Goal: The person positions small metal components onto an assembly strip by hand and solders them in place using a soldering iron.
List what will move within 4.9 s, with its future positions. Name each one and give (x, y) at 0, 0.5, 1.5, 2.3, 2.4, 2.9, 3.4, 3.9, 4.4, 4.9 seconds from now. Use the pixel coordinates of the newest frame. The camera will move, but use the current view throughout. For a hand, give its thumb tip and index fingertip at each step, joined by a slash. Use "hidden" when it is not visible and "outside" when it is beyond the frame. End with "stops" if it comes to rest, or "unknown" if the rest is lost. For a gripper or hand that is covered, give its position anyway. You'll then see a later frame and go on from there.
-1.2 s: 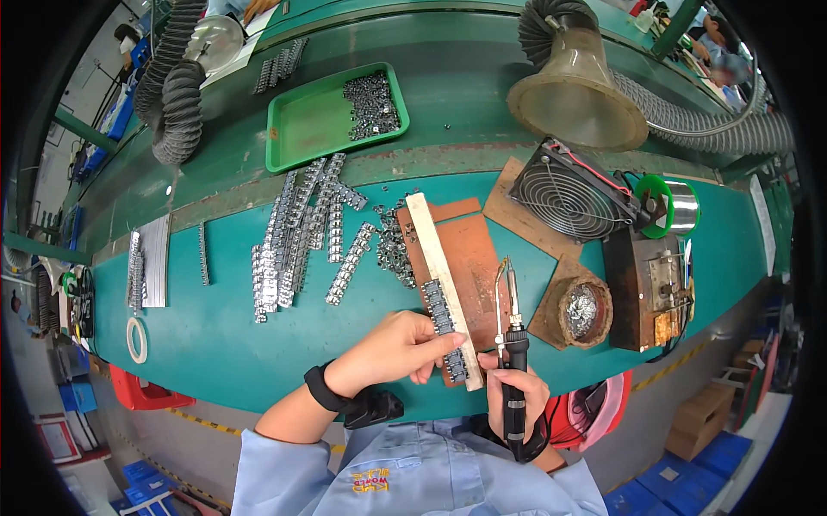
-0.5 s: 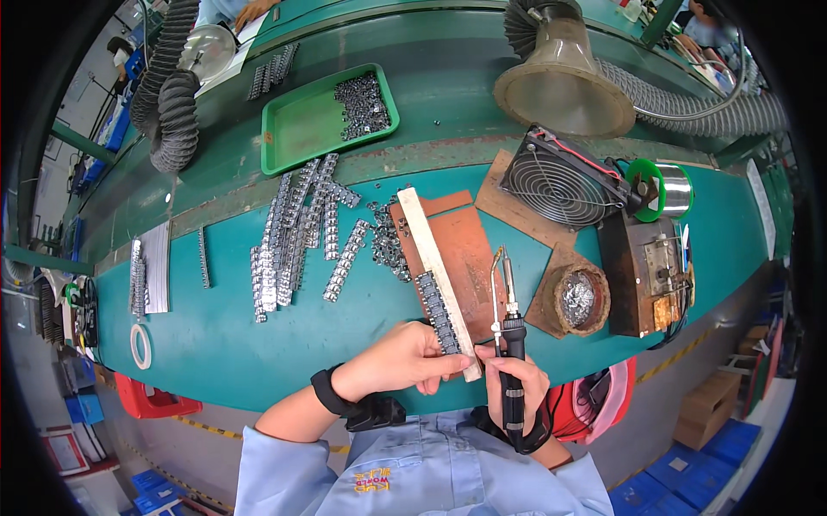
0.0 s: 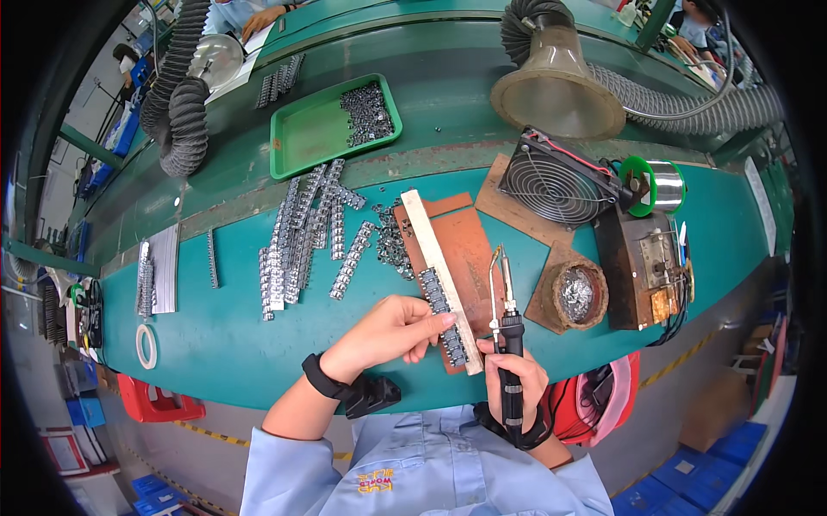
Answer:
silver metal component strip: (351, 261) (351, 261) (351, 261) (339, 232) (335, 234) (339, 245) stops
left hand: (453, 317)/(429, 344) (455, 315)/(438, 343) (414, 308)/(403, 252) (352, 274)/(352, 245) (348, 275)/(350, 254) (389, 283)/(388, 272) (412, 289)/(417, 283) (408, 288)/(414, 277) (402, 288)/(408, 281) (411, 279)/(411, 271)

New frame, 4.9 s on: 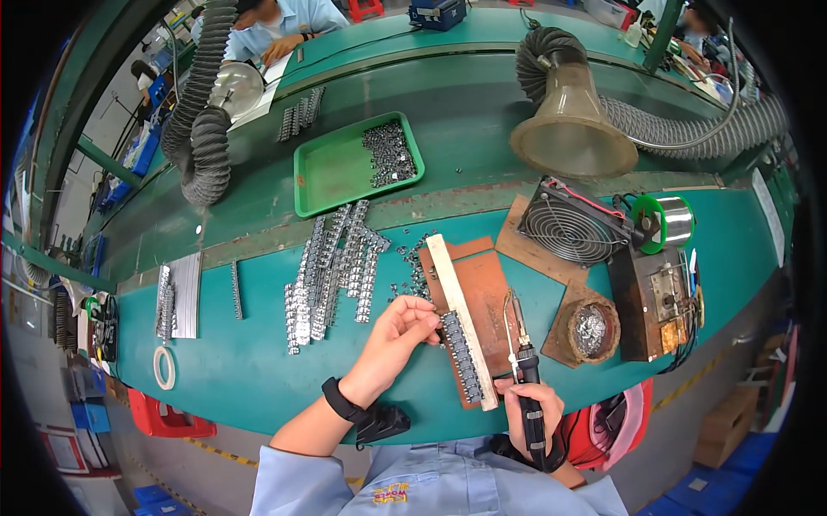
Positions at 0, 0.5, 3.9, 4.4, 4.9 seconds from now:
black soldering iron: (527, 372) (525, 369) (508, 378) stops
left hand: (433, 320)/(432, 312) (432, 319)/(432, 309) (437, 326)/(438, 334) (437, 326)/(438, 335) unknown
right hand: (507, 392)/(517, 389) (506, 392)/(515, 387) (506, 405)/(520, 369) stops

